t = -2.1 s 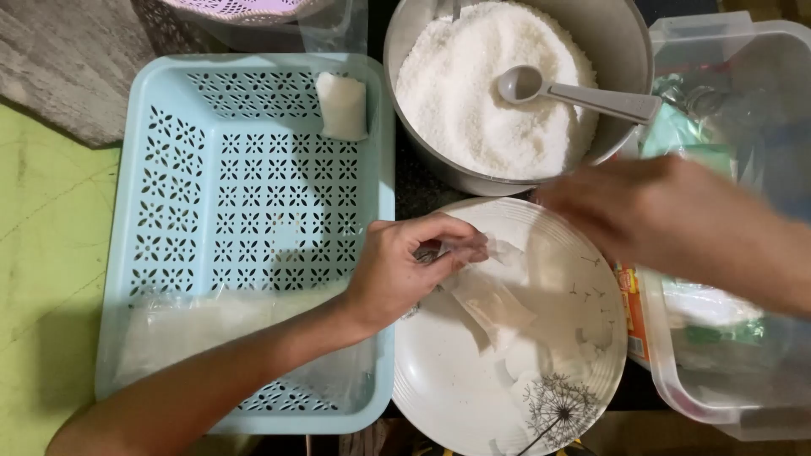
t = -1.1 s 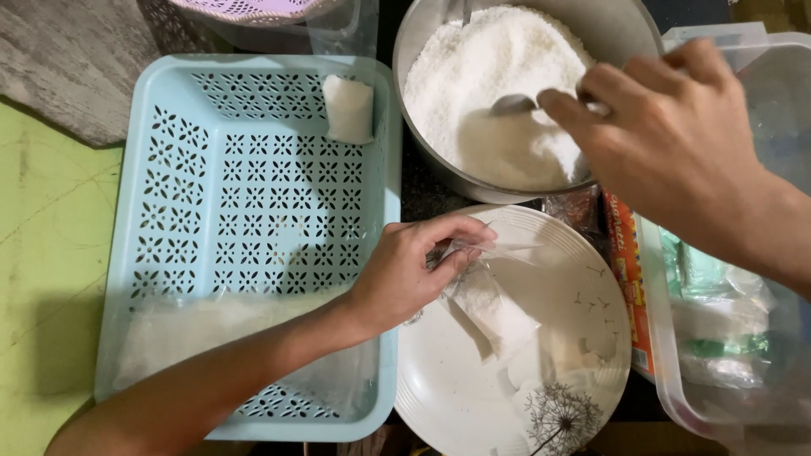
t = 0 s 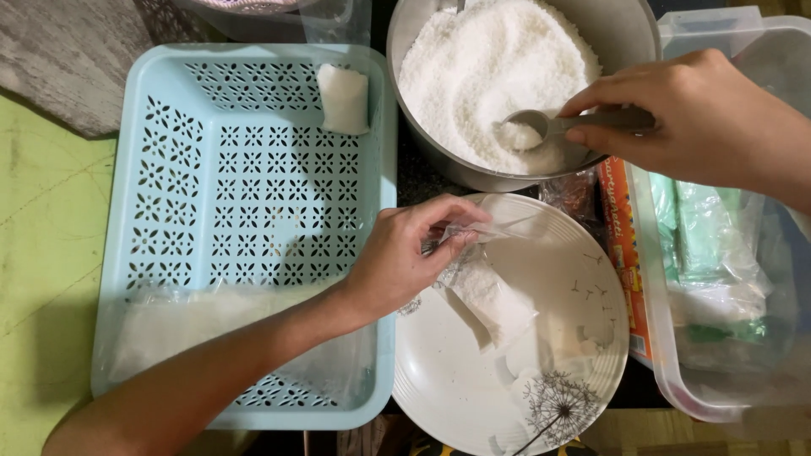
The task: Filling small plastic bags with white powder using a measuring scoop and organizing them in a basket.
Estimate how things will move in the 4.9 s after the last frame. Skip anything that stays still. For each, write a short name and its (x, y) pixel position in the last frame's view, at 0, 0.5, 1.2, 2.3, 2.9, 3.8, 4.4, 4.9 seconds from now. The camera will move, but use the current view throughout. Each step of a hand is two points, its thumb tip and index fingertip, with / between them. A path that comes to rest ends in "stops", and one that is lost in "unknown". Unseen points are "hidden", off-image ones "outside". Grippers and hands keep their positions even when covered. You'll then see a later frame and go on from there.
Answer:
gray measuring scoop: (570, 125) (582, 157) (572, 193) (576, 55) (553, 117) (588, 116) (567, 194) (542, 221)
right hand: (581, 137)/(575, 115) (590, 169)/(568, 144) (572, 205)/(567, 180) (591, 53)/(581, 44) (579, 110)/(551, 108) (588, 131)/(573, 103) (564, 200)/(564, 179) (558, 217)/(538, 211)

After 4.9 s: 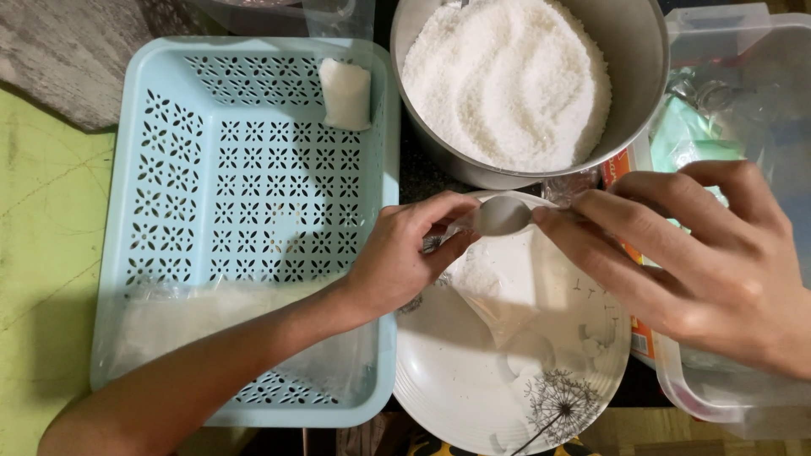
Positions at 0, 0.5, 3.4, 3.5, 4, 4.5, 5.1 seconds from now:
gray measuring scoop: (553, 217) (586, 96) stops
small plastic bag of white powder: (492, 286) (491, 287) (339, 114) stops
left hand: (477, 236)/(483, 209) (475, 224)/(490, 217) (324, 108)/(268, 41) (312, 78)/(255, 30) (360, 270)/(380, 303) (316, 268)/(339, 257) (322, 329)/(327, 305)
right hand: (569, 213)/(548, 207) (612, 99)/(588, 78) (422, 38)/(464, 26) (413, 83)/(460, 67) (464, 235)/(454, 241) (381, 364)/(315, 350) (347, 331)/(364, 333)

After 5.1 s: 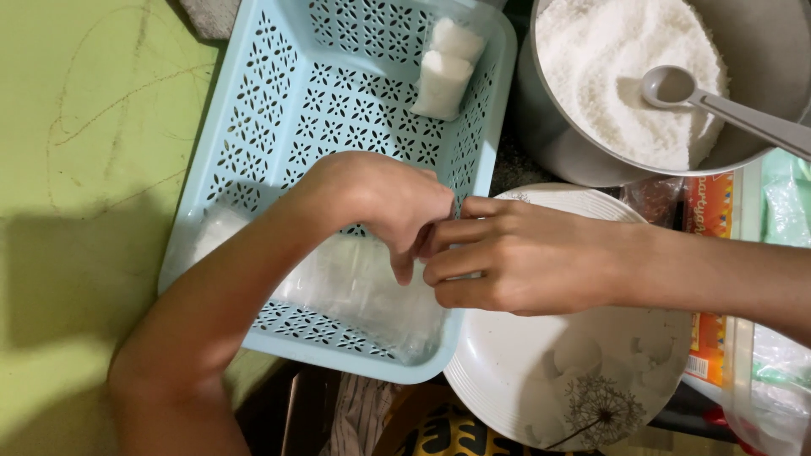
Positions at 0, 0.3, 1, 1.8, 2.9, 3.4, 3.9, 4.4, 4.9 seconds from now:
small clear plastic bag: hidden hidden (539, 221) (588, 241) (583, 302) (576, 311) (580, 318) stops
left hand: (402, 285)/(407, 263) (461, 294)/(462, 274) (488, 170)/(507, 178) (558, 212)/(586, 181) (567, 260)/(609, 179) (574, 257)/(618, 202) (561, 255)/(593, 223) (563, 255)/(579, 242) (561, 257)/(581, 233)
right hand: (441, 289)/(458, 295) (489, 288)/(499, 283) (668, 261)/(623, 273) (584, 246)/(608, 205) (621, 230)/(612, 229) (615, 269)/(605, 265) (615, 248)/(594, 242) (606, 267)/(603, 274) (608, 259)/(602, 259)

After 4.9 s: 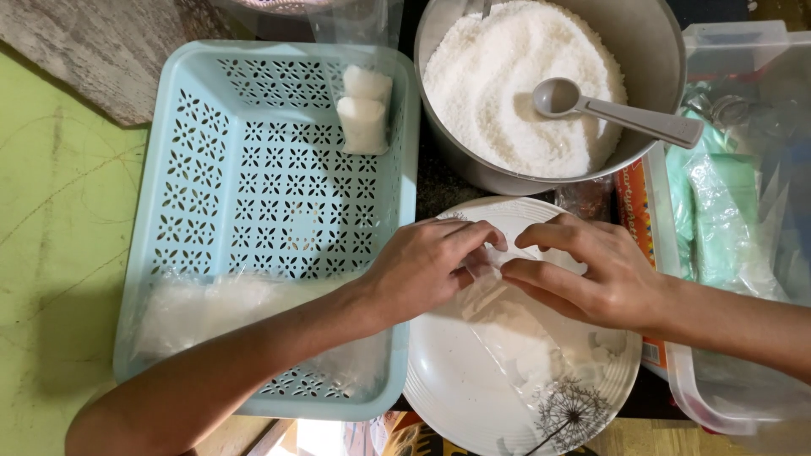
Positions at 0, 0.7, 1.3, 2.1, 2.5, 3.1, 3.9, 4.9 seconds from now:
gray measuring scoop: (613, 113) (613, 113) (613, 113) (613, 113) (608, 108) (607, 83) (572, 79) (592, 118)
left hand: (489, 270)/(500, 245) (501, 279)/(495, 255) (492, 269)/(496, 256) (487, 270)/(495, 253) (481, 264)/(488, 257) (484, 266)/(486, 256) (480, 267)/(489, 253) (486, 269)/(492, 247)
right hand: (520, 268)/(514, 269) (530, 275)/(534, 261) (513, 286)/(504, 259) (601, 291)/(587, 270) (615, 103)/(631, 70) (610, 94)/(602, 72) (565, 70)/(569, 66) (579, 127)/(597, 104)

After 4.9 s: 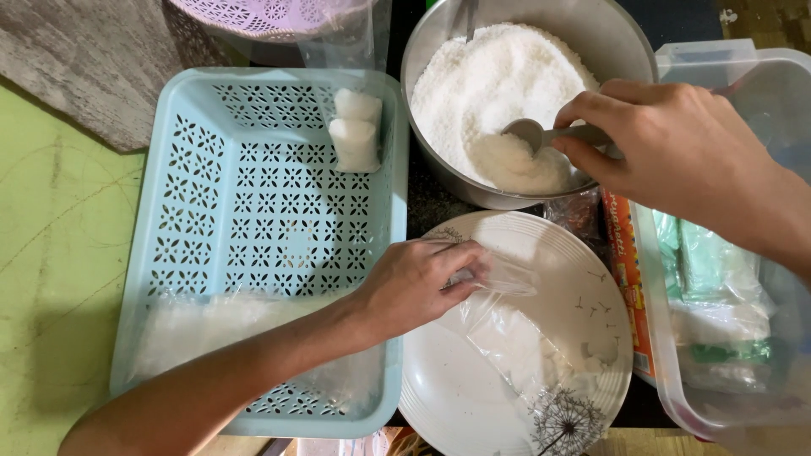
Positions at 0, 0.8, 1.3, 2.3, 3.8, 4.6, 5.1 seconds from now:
gray measuring scoop: (573, 136) (578, 152) (573, 211) (557, 248) (592, 118) (574, 136) (589, 164)
right hand: (560, 144)/(577, 122) (580, 164)/(571, 140) (577, 230)/(566, 200) (557, 248)/(559, 234) (596, 124)/(597, 108) (575, 150)/(570, 128) (591, 182)/(575, 151)

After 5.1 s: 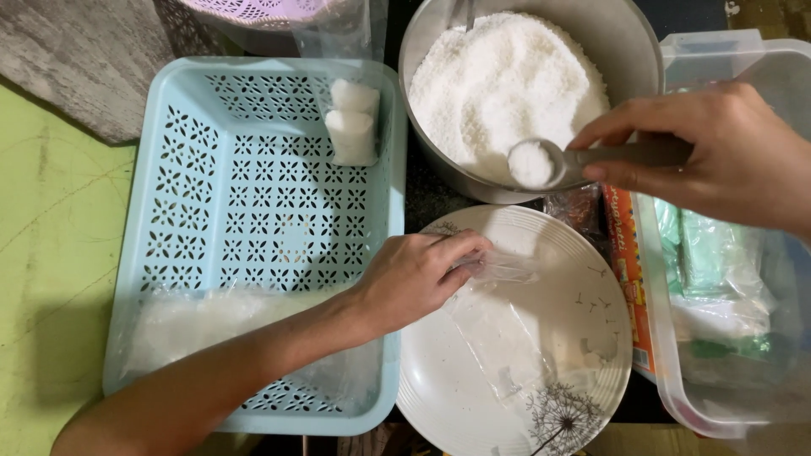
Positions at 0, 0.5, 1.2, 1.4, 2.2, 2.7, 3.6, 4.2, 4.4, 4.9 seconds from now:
gray measuring scoop: (593, 158) (575, 258) (552, 252) (549, 258) (557, 120) (571, 133) (573, 125) (589, 188) (584, 226) (580, 235)
left hand: (469, 268)/(485, 251) (471, 268)/(485, 253) (484, 270)/(483, 247) (467, 270)/(486, 245) (473, 269)/(489, 254) (475, 271)/(489, 254) (472, 270)/(488, 255) (472, 268)/(487, 256) (472, 272)/(473, 259) (472, 273)/(464, 262)
right hand: (594, 177)/(578, 145) (578, 276)/(561, 247) (579, 252)/(548, 244) (571, 255)/(542, 251) (580, 117)/(555, 117) (583, 139)/(572, 127) (576, 127)/(565, 116) (599, 194)/(575, 171) (595, 232)/(565, 207) (587, 244)/(562, 218)

